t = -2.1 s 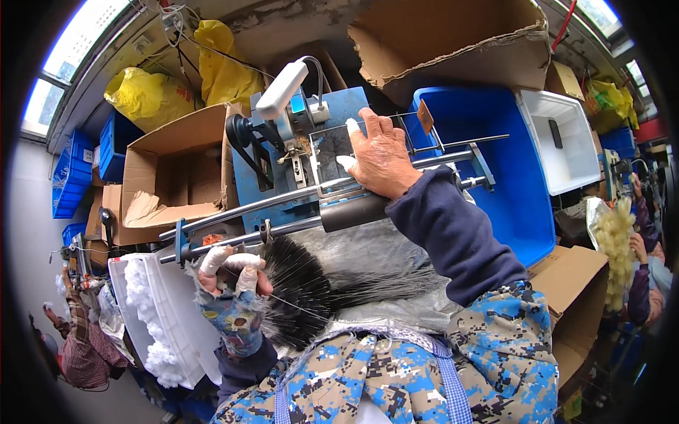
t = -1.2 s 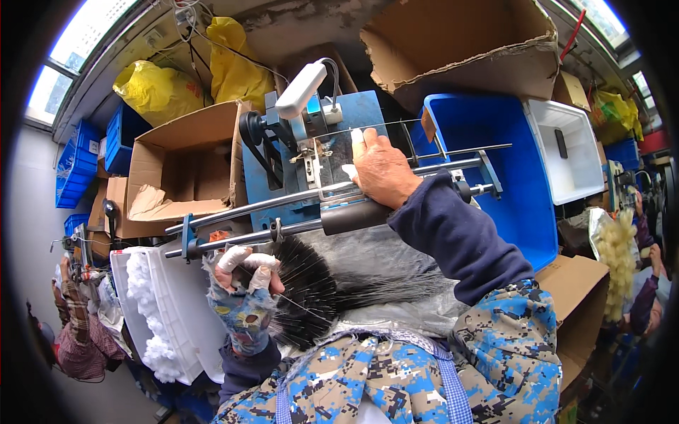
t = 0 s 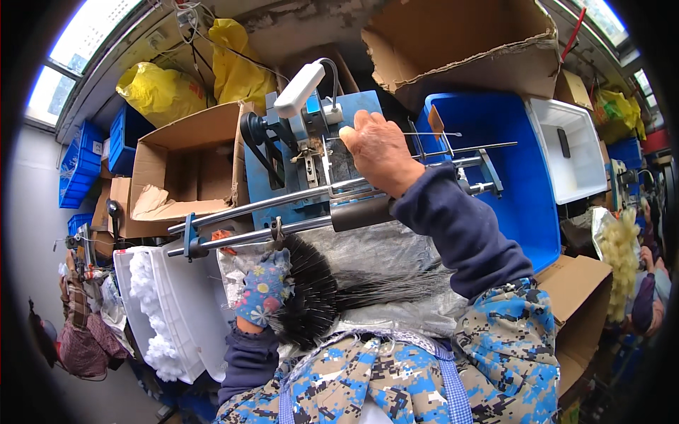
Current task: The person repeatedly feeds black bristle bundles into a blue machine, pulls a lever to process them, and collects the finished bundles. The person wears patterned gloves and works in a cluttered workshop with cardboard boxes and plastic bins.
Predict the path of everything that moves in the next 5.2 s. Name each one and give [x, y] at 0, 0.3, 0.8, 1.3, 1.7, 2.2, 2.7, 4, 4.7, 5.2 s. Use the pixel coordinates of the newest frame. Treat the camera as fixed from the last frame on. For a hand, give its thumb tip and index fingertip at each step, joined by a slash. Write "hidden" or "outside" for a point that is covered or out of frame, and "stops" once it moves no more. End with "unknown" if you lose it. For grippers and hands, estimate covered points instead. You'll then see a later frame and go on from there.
black brush with wire stem: [403, 134] [396, 125] [395, 126] [394, 123] [392, 121] [381, 124] [373, 125] [416, 185] hidden hidden
left hand: [287, 283]/[281, 258] [285, 277]/[283, 255] [287, 277]/[284, 249] [288, 275]/[289, 252] [285, 270]/[288, 256] [301, 278]/[291, 255] [301, 279]/[300, 258] [269, 269]/[278, 261] [308, 270]/[309, 260] [307, 268]/[308, 260]
right hand: [355, 146]/[350, 142] [346, 139]/[346, 136] [349, 139]/[347, 136] [349, 141]/[346, 136] [344, 137]/[342, 135] [360, 168]/[368, 135] [351, 166]/[362, 130] [409, 191]/[406, 188] [349, 136]/[347, 135] [341, 142]/[339, 139]

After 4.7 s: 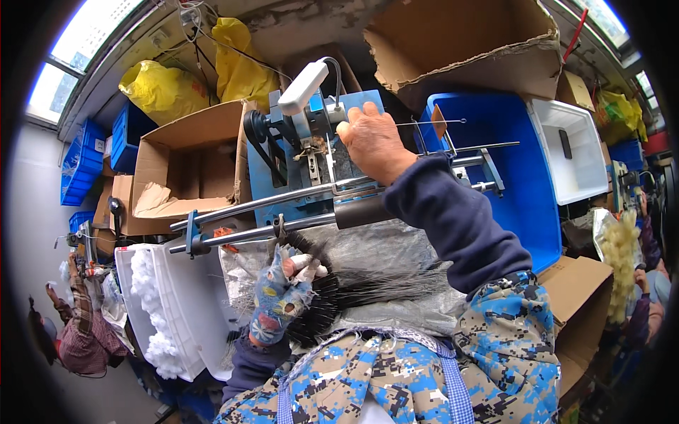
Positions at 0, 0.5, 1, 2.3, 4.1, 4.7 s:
black brush with wire stem: [401, 124] [390, 123] [381, 124] [377, 123] hidden hidden
left hand: [309, 270]/[310, 259] [307, 268]/[309, 260] [302, 268]/[305, 262] [295, 262]/[299, 253] [307, 284]/[309, 264] [312, 287]/[313, 264]
right hand: [349, 135]/[347, 134] [341, 142]/[339, 138] [359, 148]/[362, 128] [384, 140]/[389, 123] [343, 140]/[342, 137] [342, 139]/[340, 135]

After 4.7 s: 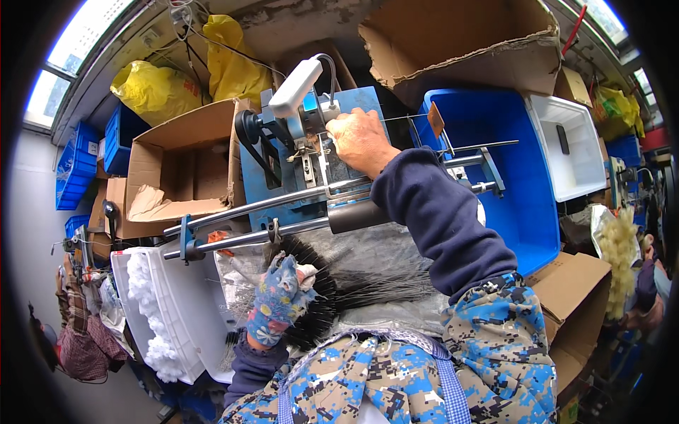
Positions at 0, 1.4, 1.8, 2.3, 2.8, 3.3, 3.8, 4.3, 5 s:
black brush with wire stem: [387, 120] [378, 123] [402, 222] hidden hidden hidden hidden hidden hidden
black brush with wire stem: hidden hidden [224, 269] [362, 133] [389, 122] [378, 121] [360, 125] [358, 125] hidden
left hand: [309, 290]/[310, 267] [302, 273]/[303, 266] [241, 275]/[237, 264] [258, 278]/[248, 256] [260, 294]/[257, 285] [289, 283]/[293, 275] [299, 279]/[302, 269] [290, 281]/[289, 271] [280, 272]/[278, 256]
right hand: [338, 138]/[336, 134] [386, 132]/[387, 115] [399, 225]/[390, 216] [363, 144]/[353, 136] [345, 138]/[343, 134] [352, 141]/[353, 126] [339, 169]/[351, 132] [346, 172]/[353, 141] [359, 267]/[346, 243]

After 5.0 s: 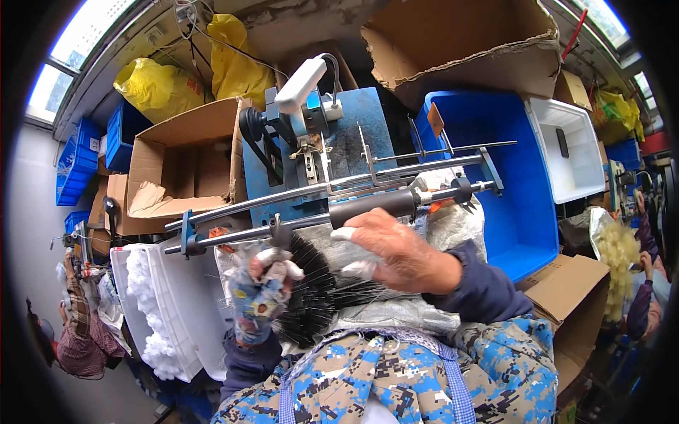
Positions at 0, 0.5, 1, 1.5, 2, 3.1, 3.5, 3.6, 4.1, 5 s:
sliding carriage with black grip: [370, 208] [370, 208] [370, 208] [370, 208] [370, 208] [353, 214] [364, 211] stops
black brush with wire stem: [278, 248] [394, 132] [391, 123] [388, 124] [376, 120] [366, 123] [373, 133] [409, 189] hidden hidden
black brush with wire stem: hidden hidden hidden hidden hidden hidden hidden [217, 261] [386, 129] [387, 119]
left hand: [280, 268]/[278, 252] [275, 282]/[267, 263] [286, 279]/[281, 265] [287, 273]/[288, 259] [284, 275]/[280, 262] [278, 272]/[278, 261] [252, 265]/[252, 256] [226, 272]/[228, 264] [281, 278]/[278, 263] [294, 276]/[298, 261]
right hand: [357, 263]/[345, 239] [352, 136]/[347, 133] [346, 137]/[343, 133] [343, 137]/[340, 134] [348, 148]/[353, 123] [347, 167]/[355, 138] [396, 143]/[393, 146] [403, 191]/[396, 188] [379, 143]/[362, 135] [338, 136]/[338, 135]

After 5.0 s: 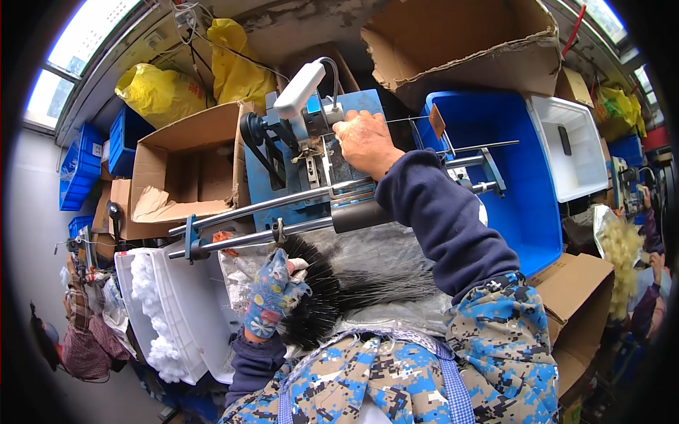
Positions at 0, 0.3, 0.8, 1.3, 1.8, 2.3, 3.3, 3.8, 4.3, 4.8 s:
sliding carriage with black grip: [364, 215] [364, 215] [343, 220] [360, 216] [367, 215] [367, 215] [367, 215] [354, 217] [335, 221] [371, 214]
black brush with wire stem: [390, 121] [379, 122] [355, 129] [367, 126] [413, 201] hidden hidden hidden hidden hidden
black brush with wire stem: hidden hidden hidden hidden [228, 262] [370, 139] [395, 120] [366, 126] [350, 128] [415, 144]
left hand: [299, 279]/[303, 263] [294, 279]/[298, 265] [300, 279]/[303, 268] [289, 282]/[290, 273] [239, 276]/[235, 266] [282, 280]/[274, 254] [289, 273]/[292, 258] [295, 273]/[293, 260] [260, 291]/[261, 274] [260, 315]/[252, 288]
right hand: [341, 138]/[341, 138] [356, 155]/[360, 125] [335, 171]/[347, 136] [354, 166]/[363, 141] [407, 202]/[398, 196] [367, 149]/[357, 146] [346, 139]/[348, 128] [345, 170]/[357, 134] [330, 173]/[339, 140] [403, 119]/[397, 118]

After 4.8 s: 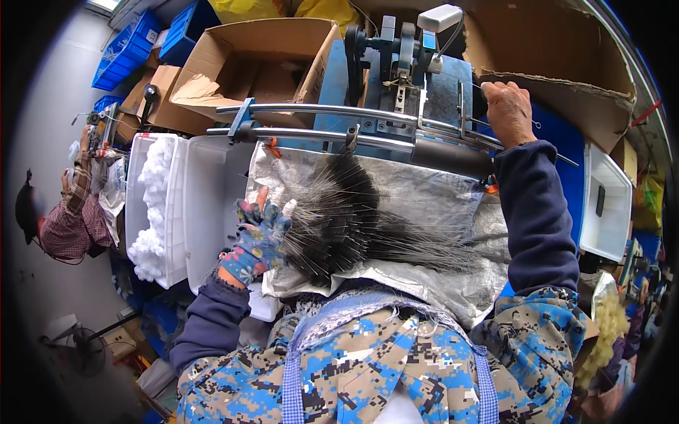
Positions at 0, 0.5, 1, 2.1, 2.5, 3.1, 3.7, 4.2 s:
pile of black wire-stemmed brushes: [342, 220] [345, 215] [311, 207] [336, 217] [337, 219] [349, 217] stops
black brush with wire stem: [496, 124] [427, 219] hidden hidden hidden hidden hidden hidden
black brush with wire stem: hidden hidden hidden hidden hidden [340, 201] [491, 102] [484, 98]
left hand: [275, 230]/[281, 197] [295, 225]/[306, 199] [266, 233]/[268, 192] [294, 214]/[277, 173] [276, 192]/[273, 187] [334, 215]/[340, 204] [306, 186]/[301, 172] [296, 203]/[300, 184]
right hand: [495, 98]/[489, 94] [429, 227]/[426, 213] [433, 249]/[427, 240] [423, 249]/[418, 246] [424, 246]/[416, 241] [346, 219]/[347, 206] [455, 91]/[451, 87] [439, 91]/[439, 87]

